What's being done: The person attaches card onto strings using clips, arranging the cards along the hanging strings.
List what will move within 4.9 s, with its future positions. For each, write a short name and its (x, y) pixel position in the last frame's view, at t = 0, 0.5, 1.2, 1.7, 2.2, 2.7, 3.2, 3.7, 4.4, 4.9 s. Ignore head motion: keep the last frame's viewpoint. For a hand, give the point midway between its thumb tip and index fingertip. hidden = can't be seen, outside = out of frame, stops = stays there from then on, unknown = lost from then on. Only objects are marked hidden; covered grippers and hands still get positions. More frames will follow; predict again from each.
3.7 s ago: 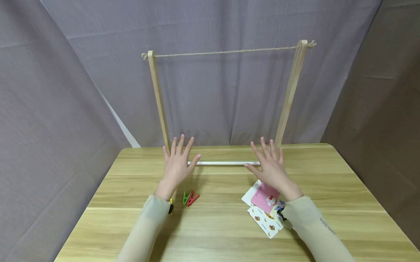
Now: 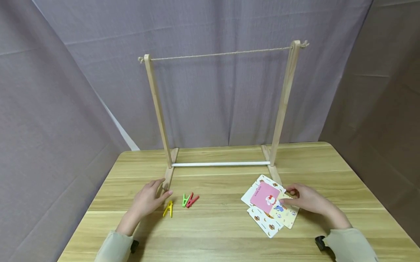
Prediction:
left hand: (176, 184) (176, 185) (177, 187) (179, 194) (179, 202) (180, 206) (179, 208) (178, 211) (175, 210) (175, 206)
right hand: (288, 195) (290, 199) (293, 202) stops

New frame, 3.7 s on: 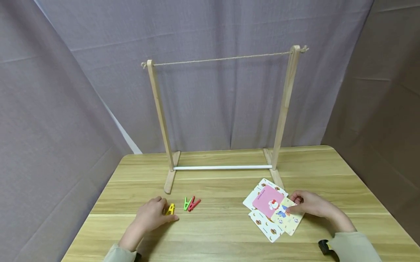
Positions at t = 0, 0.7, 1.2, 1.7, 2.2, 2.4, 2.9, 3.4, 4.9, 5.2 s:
yellow clothespin: (171, 210) (172, 210) (171, 208) (169, 204) (167, 201) (166, 199) (165, 192) (162, 189) (158, 176) (159, 174)
pink and yellow cartoon card: (278, 210) (279, 209) (279, 209) (279, 209) (280, 210) (281, 210) (282, 206) (282, 198) (288, 167) (290, 160)
left hand: (180, 214) (177, 213) (176, 210) (175, 203) (174, 197) (174, 194) (173, 188) (169, 184) (167, 172) (167, 169)
right hand: (295, 206) (295, 206) (295, 206) (296, 203) (297, 200) (297, 198) (299, 197) (301, 192) (311, 168) (313, 164)

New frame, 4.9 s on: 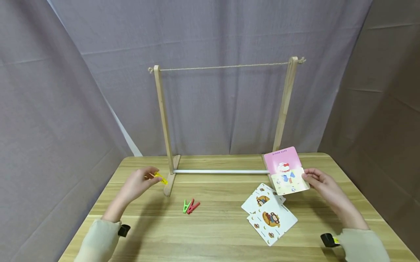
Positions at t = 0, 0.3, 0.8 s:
pink and yellow cartoon card: (286, 171) (288, 165) (290, 155)
right hand: (308, 173) (310, 168) (312, 161)

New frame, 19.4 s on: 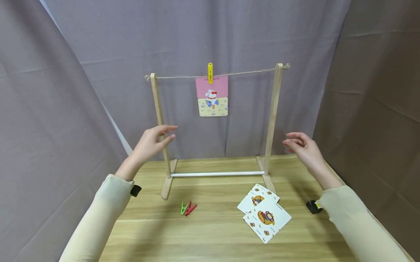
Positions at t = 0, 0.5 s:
left hand: (184, 132) (178, 141)
right hand: (291, 138) (299, 144)

